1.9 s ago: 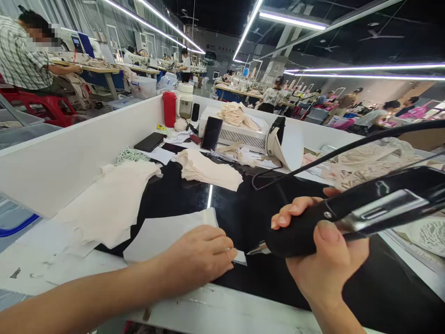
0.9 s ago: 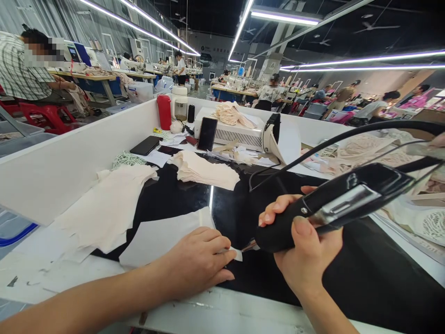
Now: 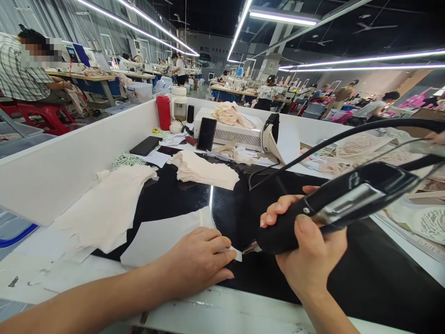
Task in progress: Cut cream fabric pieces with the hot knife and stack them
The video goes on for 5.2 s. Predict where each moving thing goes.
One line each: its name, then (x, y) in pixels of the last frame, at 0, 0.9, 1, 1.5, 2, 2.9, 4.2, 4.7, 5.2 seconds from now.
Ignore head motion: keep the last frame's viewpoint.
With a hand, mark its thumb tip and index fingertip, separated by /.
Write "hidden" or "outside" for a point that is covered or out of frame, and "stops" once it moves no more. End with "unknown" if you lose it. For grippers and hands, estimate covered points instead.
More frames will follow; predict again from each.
black electric hot knife: (334, 209) (343, 222) (341, 225) (331, 228) (332, 226) (323, 205) (320, 212) (331, 218) (337, 204)
cream fabric piece: (175, 232) (181, 230) (183, 230) (185, 229) (185, 229) (185, 230) (183, 230) (181, 229) (221, 232)
left hand: (235, 275)/(236, 257) (230, 271)/(231, 256) (232, 273)/(229, 257) (232, 271)/(230, 255) (232, 272)/(230, 253) (231, 279)/(229, 258) (228, 276)/(230, 256) (230, 272)/(229, 255) (219, 242)/(222, 238)
right hand: (292, 208)/(306, 192) (302, 223)/(318, 203) (305, 225)/(318, 203) (302, 223)/(318, 202) (304, 224)/(319, 203) (282, 206)/(300, 191) (281, 214)/(295, 196) (298, 220)/(311, 201) (299, 203)/(317, 190)

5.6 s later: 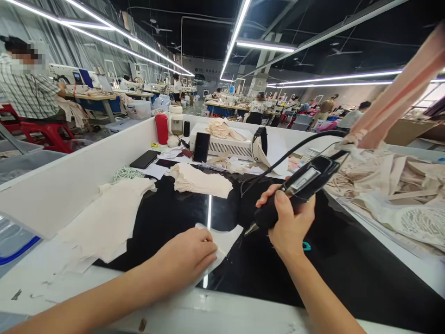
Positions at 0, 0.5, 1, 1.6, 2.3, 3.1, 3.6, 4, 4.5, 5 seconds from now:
black electric hot knife: (293, 192) (289, 190) (274, 190) (261, 192) (271, 192) (273, 195) (272, 196) (271, 193) (273, 196) (269, 200)
cream fabric piece: (220, 245) (200, 256) (196, 259) (193, 262) stops
left hand: (213, 253)/(212, 260) (225, 253)/(234, 234) (217, 258)/(231, 230) (214, 257)/(219, 241) (216, 260)/(227, 241) (216, 259)/(226, 241) (213, 258)/(222, 243) stops
right hand: (274, 189)/(285, 189) (265, 189)/(275, 192) (253, 190)/(265, 185) (237, 194)/(251, 187) (248, 194)/(258, 193) (248, 197)/(259, 194) (248, 197)/(258, 195) (250, 194)/(259, 192) (250, 198)/(258, 195) (245, 202)/(255, 199)

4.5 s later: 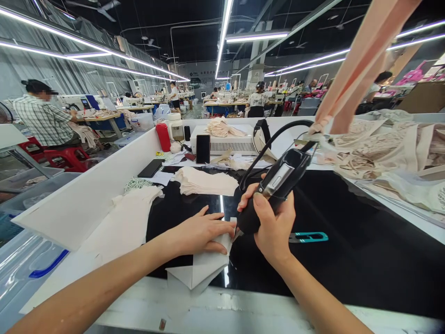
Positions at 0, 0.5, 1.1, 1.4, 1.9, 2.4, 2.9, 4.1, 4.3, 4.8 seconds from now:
black electric hot knife: (274, 188) (269, 192) (268, 196) (269, 194) (279, 191) (275, 197) (288, 206) (251, 177) (247, 176) (244, 175)
cream fabric piece: (206, 263) (204, 263) (203, 263) (203, 262) (221, 249) (211, 253) (211, 252) (211, 255) stops
left hand: (224, 256)/(232, 240) (223, 255)/(233, 239) (223, 255)/(231, 239) (223, 255)/(233, 237) (214, 258)/(221, 258) (198, 236)/(217, 235) (205, 232)/(219, 231) (207, 234)/(216, 238) stops
right hand: (250, 193)/(259, 189) (246, 197)/(256, 194) (243, 202)/(256, 191) (244, 199)/(257, 187) (253, 195)/(266, 191) (249, 201)/(260, 187) (260, 210)/(272, 194) (233, 178)/(248, 168) (229, 178)/(243, 169) (224, 178)/(241, 169)

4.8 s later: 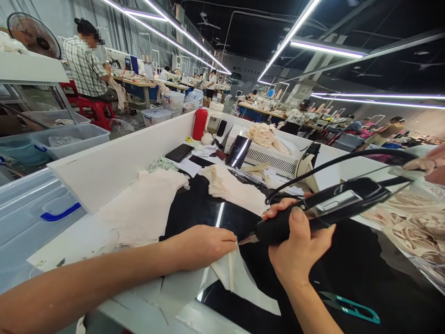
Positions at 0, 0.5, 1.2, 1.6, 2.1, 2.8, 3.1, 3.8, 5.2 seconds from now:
black electric hot knife: (321, 210) (335, 221) (351, 229) (338, 227) (329, 226) (363, 245) (396, 275) (408, 292) (348, 244)
cream fabric piece: (224, 271) (225, 269) (229, 273) (227, 272) (226, 272) (225, 271) (237, 280) (210, 246) (206, 247)
left hand: (225, 247)/(233, 254) (223, 246)/(232, 254) (231, 252)/(236, 260) (227, 259)/(229, 266) (226, 259)/(231, 265) (223, 259)/(230, 264) (238, 273)/(243, 273) (233, 293)/(239, 283) (235, 298)/(243, 283)
right hand: (291, 203)/(309, 198) (301, 214)/(317, 206) (319, 220)/(334, 213) (310, 221)/(324, 212) (297, 221)/(313, 210) (326, 236)/(341, 226) (355, 267)/(370, 252) (357, 277)/(379, 264) (311, 237)/(328, 228)

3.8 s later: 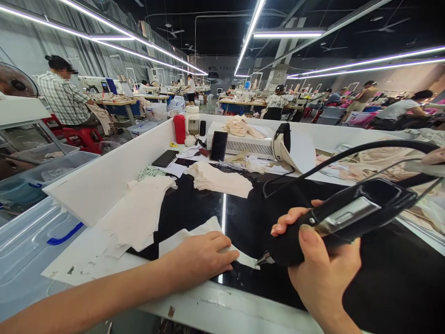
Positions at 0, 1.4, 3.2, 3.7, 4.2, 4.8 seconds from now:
black electric hot knife: (339, 223) (297, 199) (396, 196) stops
cream fabric piece: (203, 234) (201, 236) (213, 248) (215, 264) (218, 285) (215, 290)
teal thread snips: (323, 253) (323, 253) (311, 248) hidden hidden (237, 262)
left hand: (228, 268)/(232, 258) (231, 271)/(236, 258) (226, 226)/(219, 226) (242, 239)/(229, 238) (248, 256)/(233, 253) (243, 259)/(228, 253)
right hand: (295, 219)/(314, 207) (263, 199)/(279, 190) (309, 255)/(308, 248) unknown

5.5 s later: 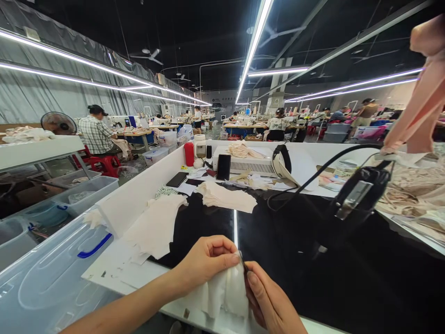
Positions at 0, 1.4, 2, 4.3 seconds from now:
cream fabric piece: (225, 291) (225, 296) (225, 302) outside
teal thread snips: (245, 266) (250, 275) (248, 282) (324, 259)
left hand: (247, 259)/(236, 261) (249, 270)/(242, 273) (238, 279)/(240, 282) (244, 298)/(231, 300)
right hand: (246, 269)/(237, 285) (258, 278)/(246, 287) (254, 285)/(250, 308) (281, 299)/(262, 280)

